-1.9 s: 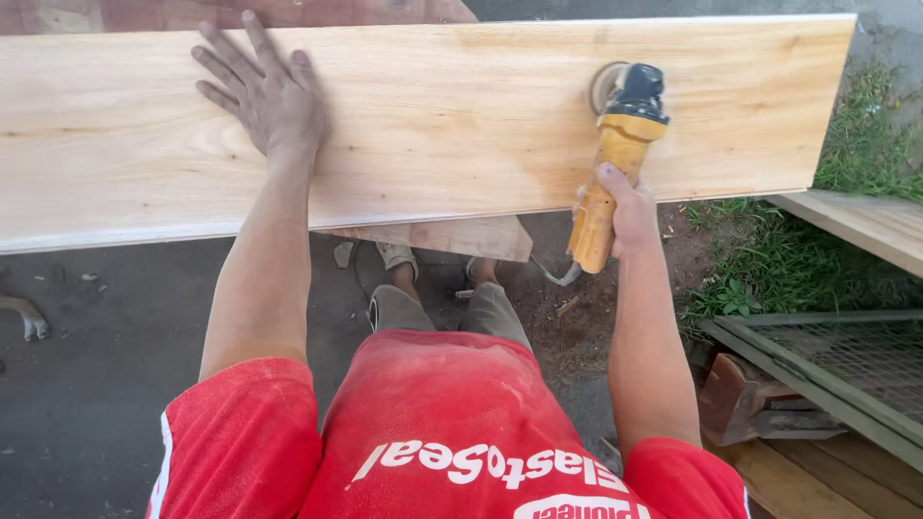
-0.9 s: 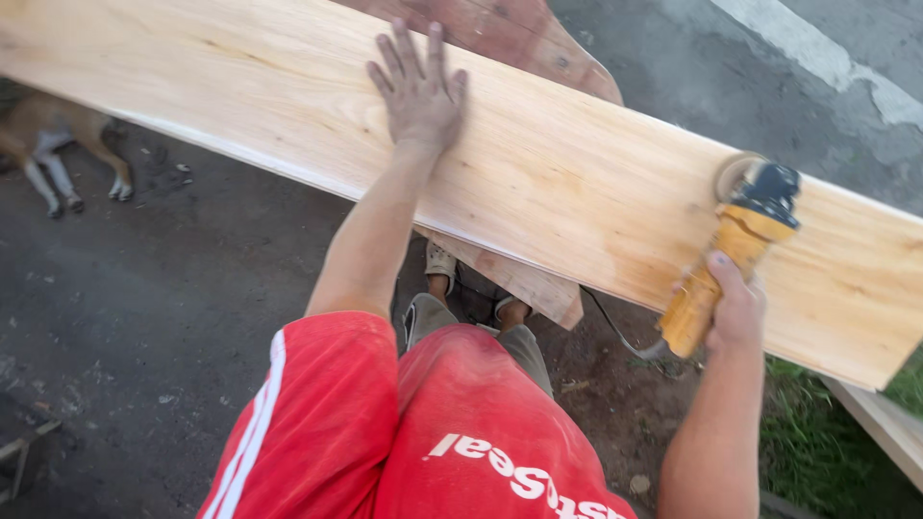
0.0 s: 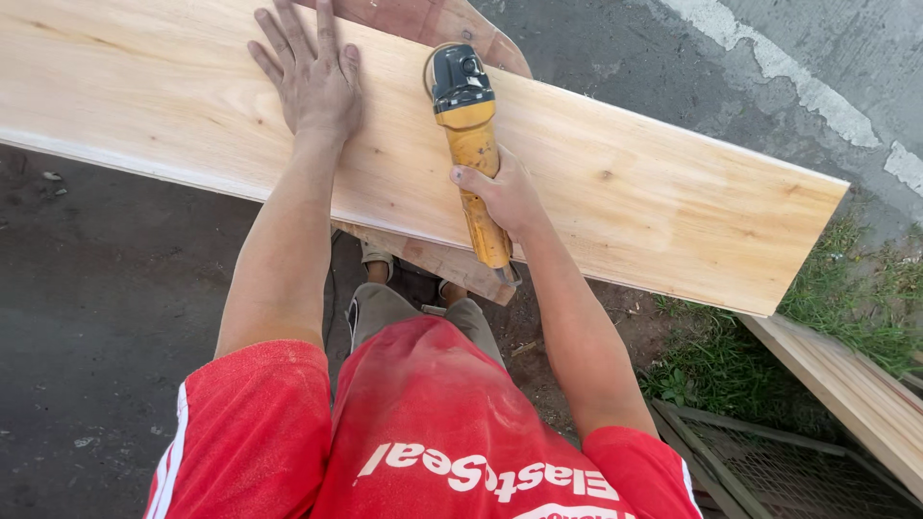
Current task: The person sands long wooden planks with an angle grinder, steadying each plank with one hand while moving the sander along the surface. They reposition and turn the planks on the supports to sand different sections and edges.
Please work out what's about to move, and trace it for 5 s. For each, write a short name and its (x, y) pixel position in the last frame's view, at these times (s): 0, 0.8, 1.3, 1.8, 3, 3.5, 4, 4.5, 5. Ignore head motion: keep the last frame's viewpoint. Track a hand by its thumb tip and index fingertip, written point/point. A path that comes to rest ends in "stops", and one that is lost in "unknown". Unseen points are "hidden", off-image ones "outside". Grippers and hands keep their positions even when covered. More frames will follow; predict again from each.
yellow angle grinder: (472, 147) (694, 207) (659, 209) (756, 235) (817, 257) (822, 254) (766, 239) (657, 231) (673, 229)
left hand: (353, 41)/outside (518, 77)/(470, 27) (539, 78)/(490, 31) (540, 80)/(494, 33) (534, 96)/(493, 55) (529, 95)/(487, 54) (528, 96)/(488, 53) (526, 88)/(485, 39) (430, 75)/(365, 7)
right hand: (464, 173)/(471, 157) (684, 210)/(676, 206) (652, 217)/(646, 212) (746, 230)/(733, 226) (807, 256)/(788, 252) (814, 253)/(798, 252) (752, 245)/(743, 240) (648, 243)/(643, 236) (666, 227)/(653, 218)

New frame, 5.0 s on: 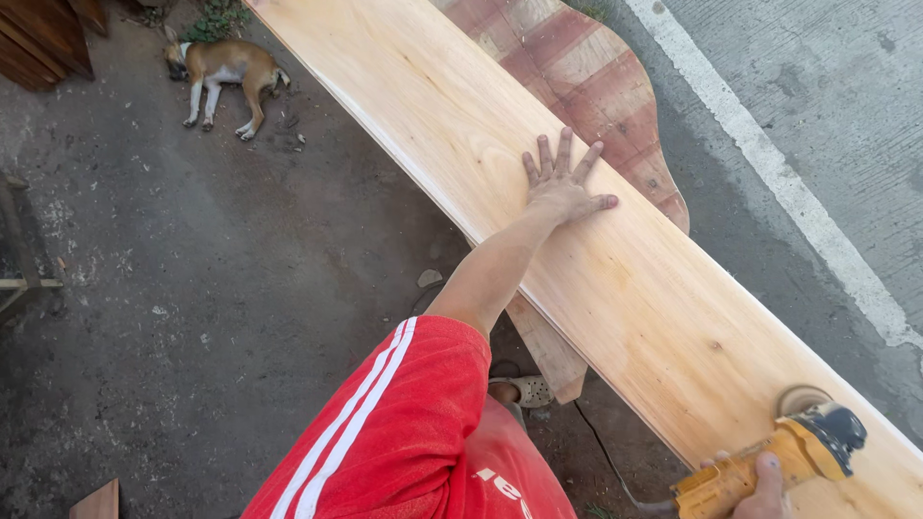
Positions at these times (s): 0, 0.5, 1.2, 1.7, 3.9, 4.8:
yellow angle grinder: (772, 461) (654, 316) (755, 460) (623, 313) (653, 412) (644, 371)
left hand: (617, 200)/(598, 139) (602, 187)/(603, 144) (593, 194)/(581, 170) (593, 200)/(580, 168) (527, 205)/(540, 169) (511, 191)/(511, 171)
right hand: (765, 453)/(752, 439) (638, 321)/(638, 320) (740, 449)/(728, 445) (604, 323)/(609, 320) (640, 410)/(640, 409) (630, 369)/(629, 370)

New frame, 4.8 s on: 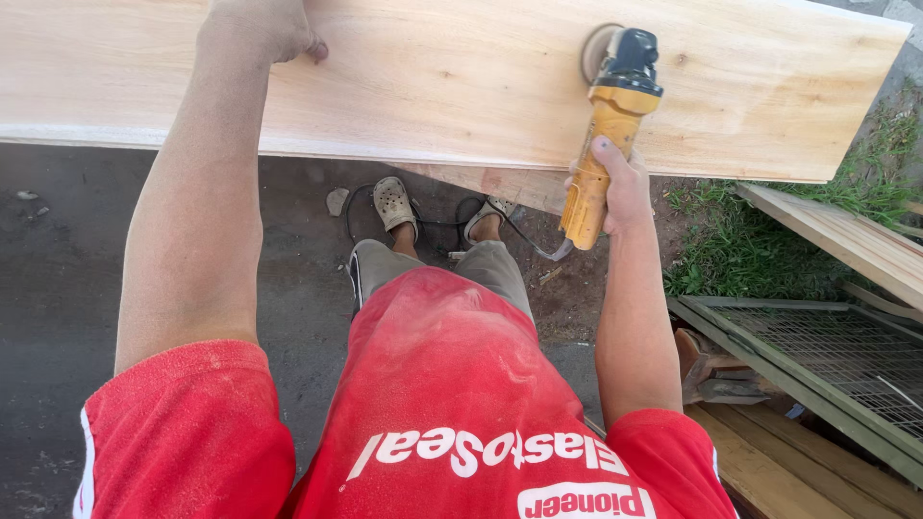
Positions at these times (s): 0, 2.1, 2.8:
yellow angle grinder: (610, 133) (583, 188) (521, 161)
left hand: (325, 51)/(296, 22) (330, 48)/(282, 20) (341, 19)/(290, 4)
right hand: (600, 143)/(593, 140) (569, 202)/(567, 195) (510, 183)/(512, 167)

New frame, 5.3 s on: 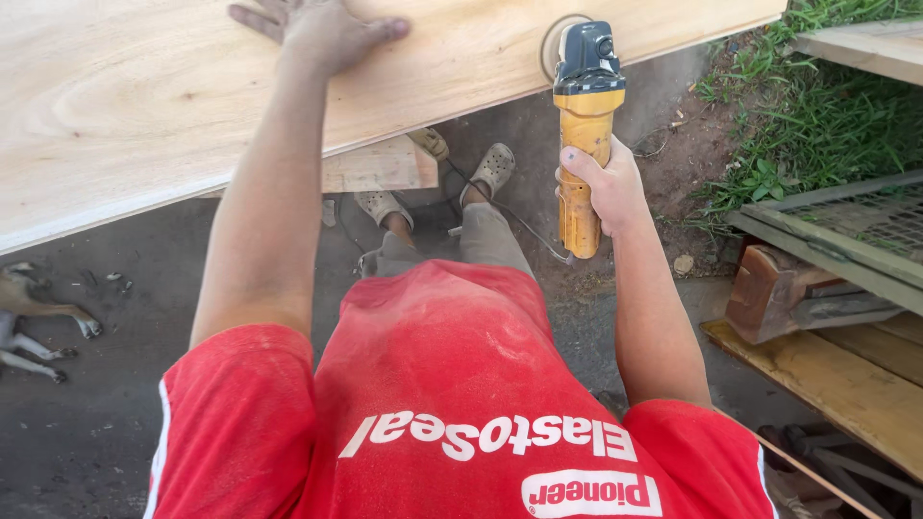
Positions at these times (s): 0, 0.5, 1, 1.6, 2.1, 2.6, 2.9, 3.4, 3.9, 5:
yellow angle grinder: (584, 133) (678, 95) (578, 142) (715, 99) (714, 88) (678, 123) (747, 100) (558, 148) (515, 130) (707, 62)
right hand: (568, 154)/(570, 144) (661, 114)/(657, 108) (569, 173)/(573, 152) (696, 117)/(689, 114) (695, 101)/(683, 103) (666, 140)/(659, 128) (726, 118)/(716, 112) (543, 175)/(542, 155) (499, 154)/(503, 136) (694, 83)/(687, 72)

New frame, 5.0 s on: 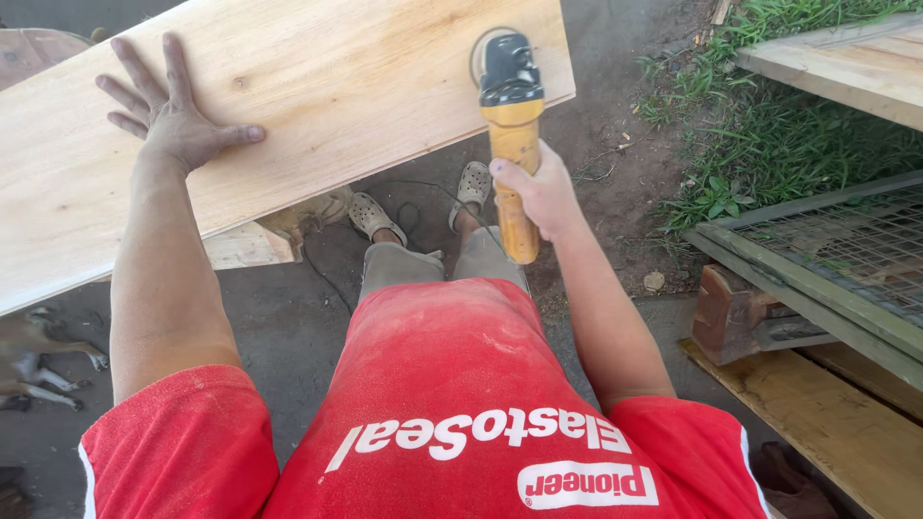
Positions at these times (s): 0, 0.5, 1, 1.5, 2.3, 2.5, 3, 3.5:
yellow angle grinder: (513, 141) (517, 144) (471, 155) (533, 83) (524, 55) (487, 77) (527, 103) (553, 126)
left hand: (268, 138)/(165, 31) (270, 134)/(162, 29) (276, 131)/(175, 30) (286, 142)/(195, 36) (285, 138)/(181, 30) (283, 138)/(177, 28) (282, 139)/(177, 33) (281, 138)/(176, 35)
right hand: (500, 162)/(503, 148) (507, 161)/(508, 148) (457, 177)/(461, 161) (519, 107)/(521, 104) (499, 74)/(497, 73) (476, 93)/(475, 83) (508, 110)/(510, 107) (535, 133)/(533, 129)

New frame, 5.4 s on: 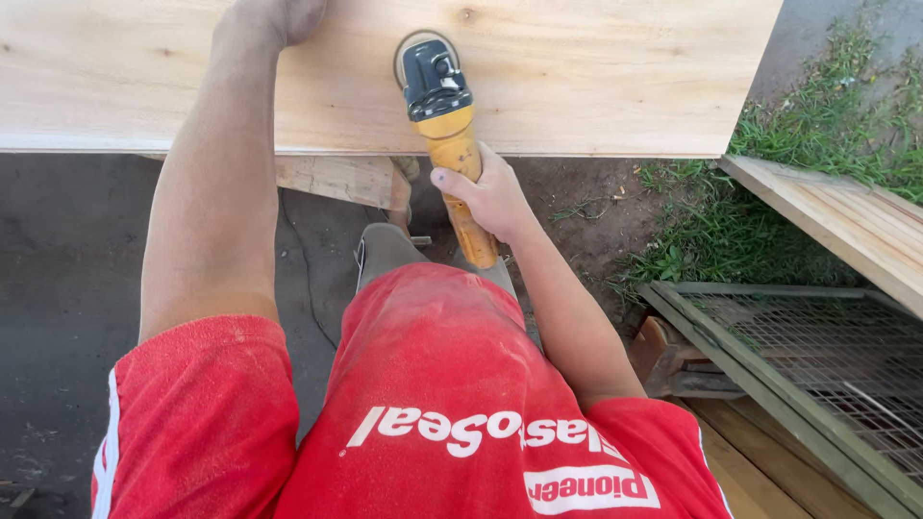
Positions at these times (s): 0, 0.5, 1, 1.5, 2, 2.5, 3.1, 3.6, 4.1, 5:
yellow angle grinder: (451, 148) (565, 146) (575, 112) (730, 92) (669, 76) (593, 140) (596, 138) (485, 131) (477, 91) hidden
right hand: (449, 176)/(458, 158) (544, 159)/(542, 156) (559, 125)/(556, 119) (720, 98)/(706, 98) (660, 77)/(650, 64) (592, 165)/(590, 150) (579, 152)/(575, 149) (472, 140)/(473, 134) (479, 112)/(472, 101) (507, 130)/(494, 124)

